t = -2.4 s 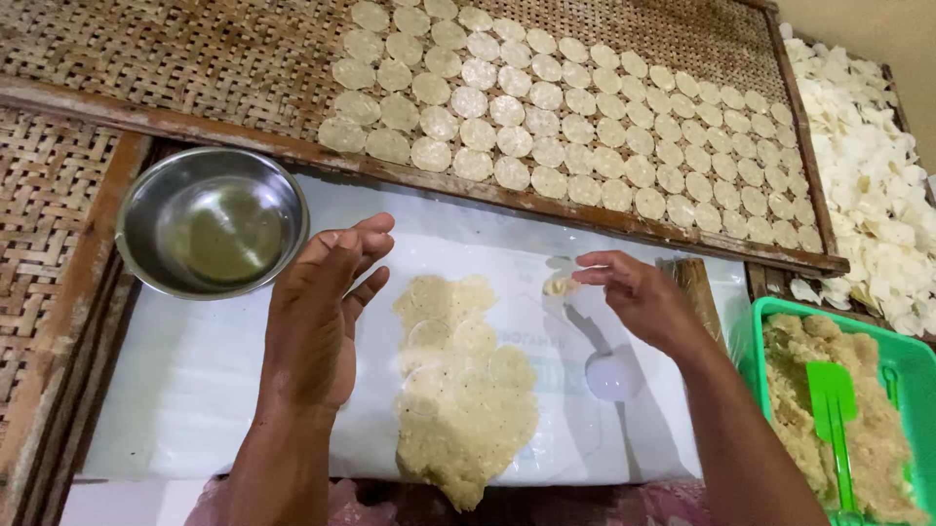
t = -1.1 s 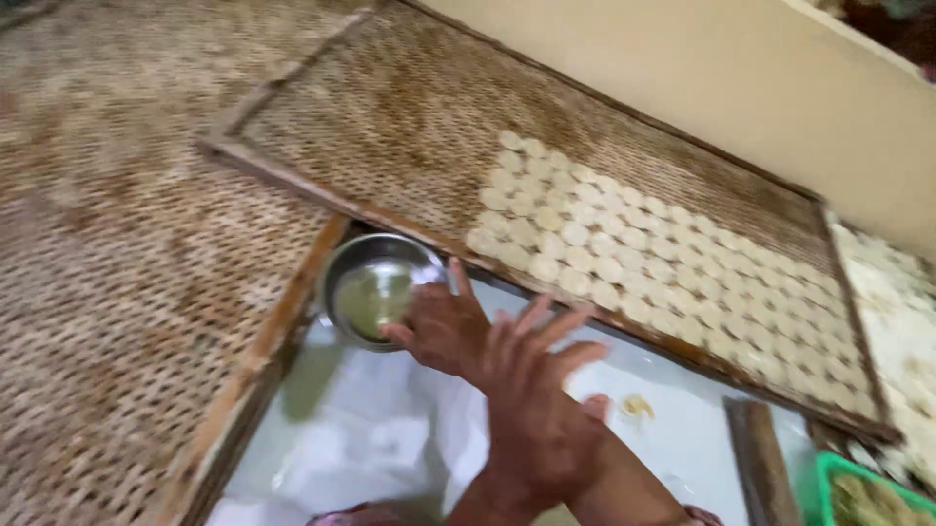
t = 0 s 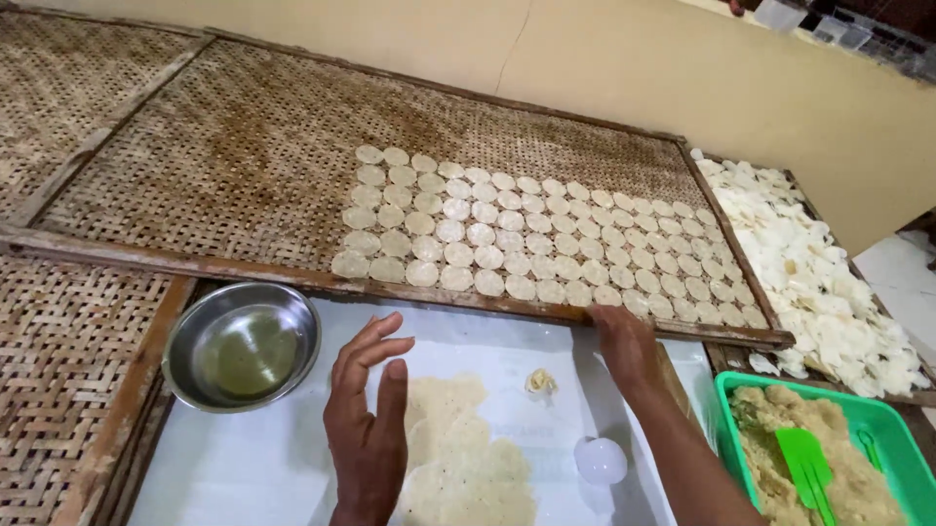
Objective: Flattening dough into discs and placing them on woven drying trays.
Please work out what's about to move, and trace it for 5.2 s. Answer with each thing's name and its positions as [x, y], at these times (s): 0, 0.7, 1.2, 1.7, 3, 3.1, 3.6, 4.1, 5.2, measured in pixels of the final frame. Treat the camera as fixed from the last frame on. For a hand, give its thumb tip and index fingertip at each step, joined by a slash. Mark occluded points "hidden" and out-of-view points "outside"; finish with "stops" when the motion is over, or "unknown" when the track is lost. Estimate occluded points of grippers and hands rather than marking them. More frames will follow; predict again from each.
ragged sheet of dough: [461, 468] [461, 468] [461, 468] [461, 468] [449, 520] [445, 525] outside hidden [592, 503]
left hand: [400, 362]/[406, 345] [286, 342]/[310, 318] [293, 347]/[323, 324] [298, 349]/[326, 326] [308, 341]/[331, 320] [307, 342]/[328, 320] [306, 336]/[329, 316] [316, 337]/[334, 316] [327, 333]/[348, 314]
right hand: [598, 316]/[592, 312] [431, 376]/[413, 373] [428, 401]/[400, 395] [435, 401]/[409, 391] [400, 457]/[389, 441] [396, 461]/[380, 435] [400, 496]/[398, 477] outside/[399, 521] [647, 516]/[652, 480]

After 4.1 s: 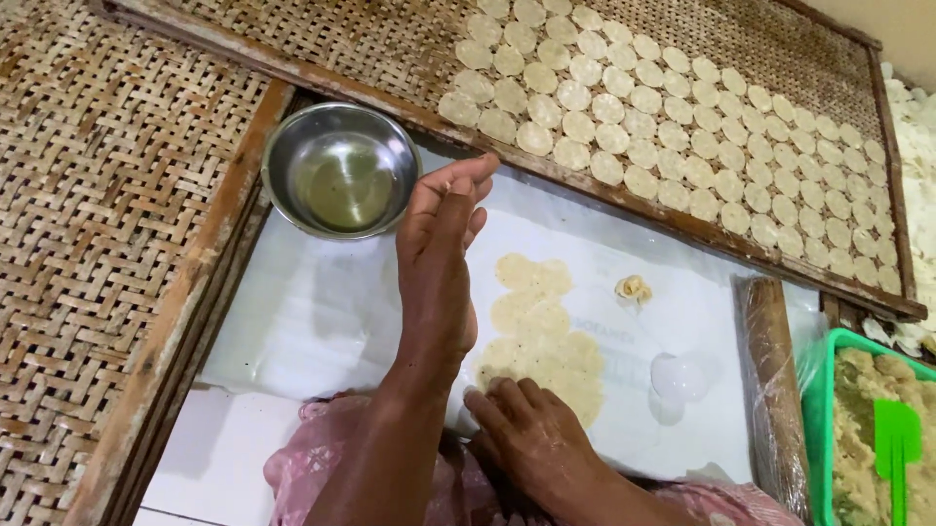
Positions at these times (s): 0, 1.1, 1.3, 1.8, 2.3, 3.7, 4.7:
ragged sheet of dough: hidden [658, 433] [719, 418] [776, 285] [640, 289] [653, 276] [653, 276]
left hand: [462, 184]/[479, 166] [472, 184]/[492, 169] [473, 184]/[489, 172] [472, 181]/[488, 168] [462, 178]/[478, 166] [495, 193]/[508, 177] [493, 188]/[509, 173]
right hand: [481, 446]/[473, 396] [717, 463]/[736, 434] [782, 445]/[796, 410] [833, 304]/[855, 279] [673, 283]/[669, 262] [573, 297]/[543, 270] [549, 308]/[509, 289]

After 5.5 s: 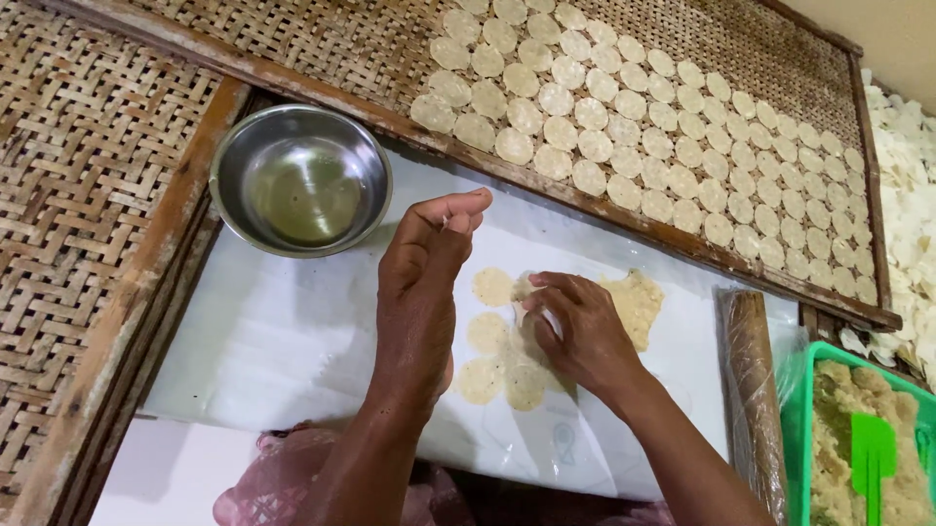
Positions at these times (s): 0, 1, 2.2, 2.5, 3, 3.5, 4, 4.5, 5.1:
left hand: [462, 220]/[481, 199] [457, 220]/[479, 202] [459, 230]/[476, 207] [461, 222]/[478, 204] [487, 235]/[492, 230] [471, 218]/[500, 230] [473, 227]/[491, 224] [476, 230]/[492, 225] [480, 227]/[499, 223]
right hand: [540, 321]/[533, 307] [560, 311]/[551, 299] [667, 307]/[651, 297] [655, 311]/[647, 300] [602, 329]/[585, 311] [466, 405]/[455, 375] [546, 359]/[554, 346] [646, 330]/[618, 308] [600, 336]/[593, 323]

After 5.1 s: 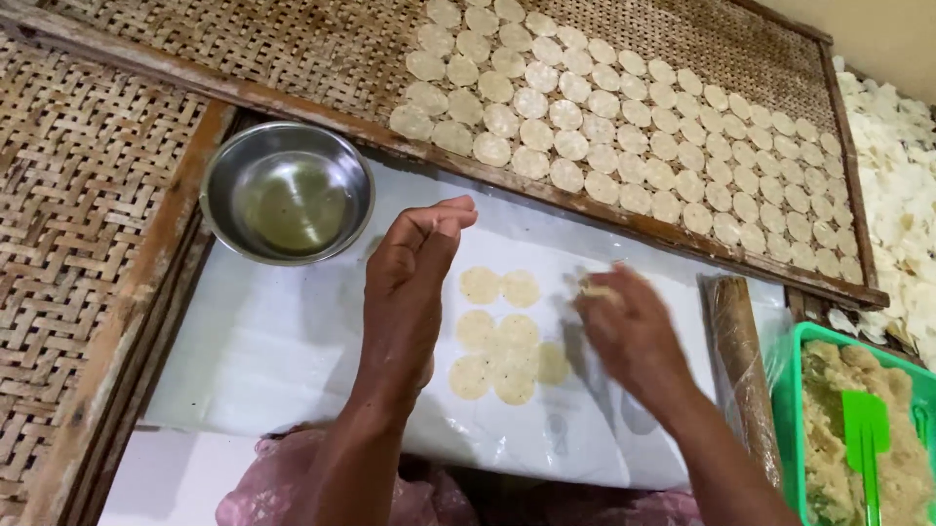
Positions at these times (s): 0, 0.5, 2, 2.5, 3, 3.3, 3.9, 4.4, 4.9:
right hand: [585, 325]/[577, 313] [511, 372]/[487, 356] [496, 380]/[504, 361] [515, 339]/[518, 321] [587, 333]/[572, 324] [497, 367]/[505, 335] [500, 353]/[501, 339] [506, 372]/[514, 367] [639, 301]/[625, 289]

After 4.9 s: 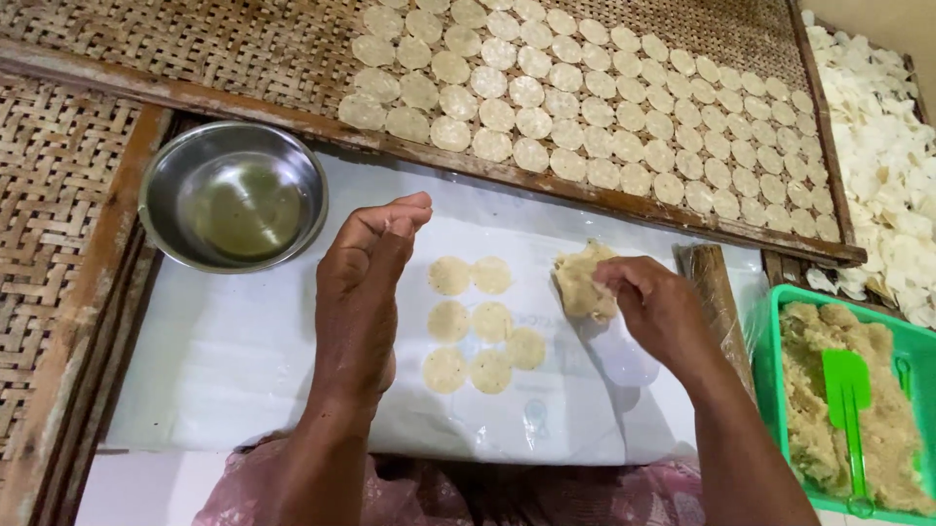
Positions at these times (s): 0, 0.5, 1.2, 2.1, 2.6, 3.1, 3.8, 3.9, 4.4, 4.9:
left hand: [402, 225]/[422, 215] [405, 225]/[423, 214] [405, 226]/[422, 216] [401, 226]/[421, 219] [405, 226]/[421, 221] [406, 222]/[419, 218] [408, 224]/[420, 215] [411, 224]/[425, 217] [415, 225]/[429, 215] [421, 231]/[434, 221]
right hand: [616, 285]/[601, 274] [570, 296]/[562, 287] [525, 320]/[528, 311] [595, 298]/[601, 292] [604, 289]/[603, 280] [611, 282]/[610, 273] [631, 310]/[603, 270] [615, 356]/[573, 293] [607, 322]/[590, 280] [527, 383]/[524, 367]

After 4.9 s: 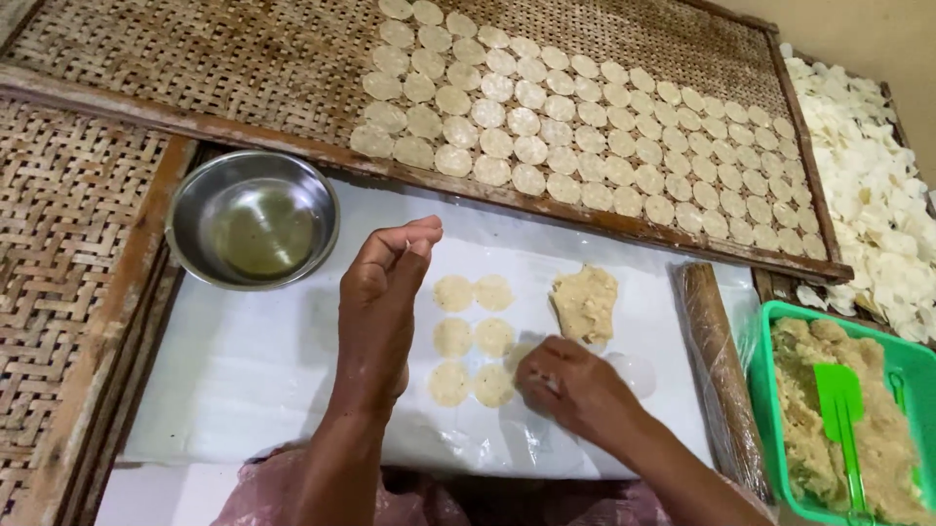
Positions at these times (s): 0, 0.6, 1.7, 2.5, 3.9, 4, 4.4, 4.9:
thin round dough disc: [493, 386] [493, 386] [494, 375] [420, 190] [334, 143] [336, 145] stops
left hand: [422, 244]/[434, 236] [420, 245]/[432, 237] [426, 250]/[438, 244] [453, 321]/[454, 317] [408, 311]/[414, 303] stops
right hand: [526, 390]/[522, 375] [501, 406]/[495, 383] [517, 369]/[507, 371] [442, 166]/[427, 177] [354, 133]/[350, 134] [355, 133]/[350, 138] [360, 145]/[355, 142] [378, 149]/[358, 137]

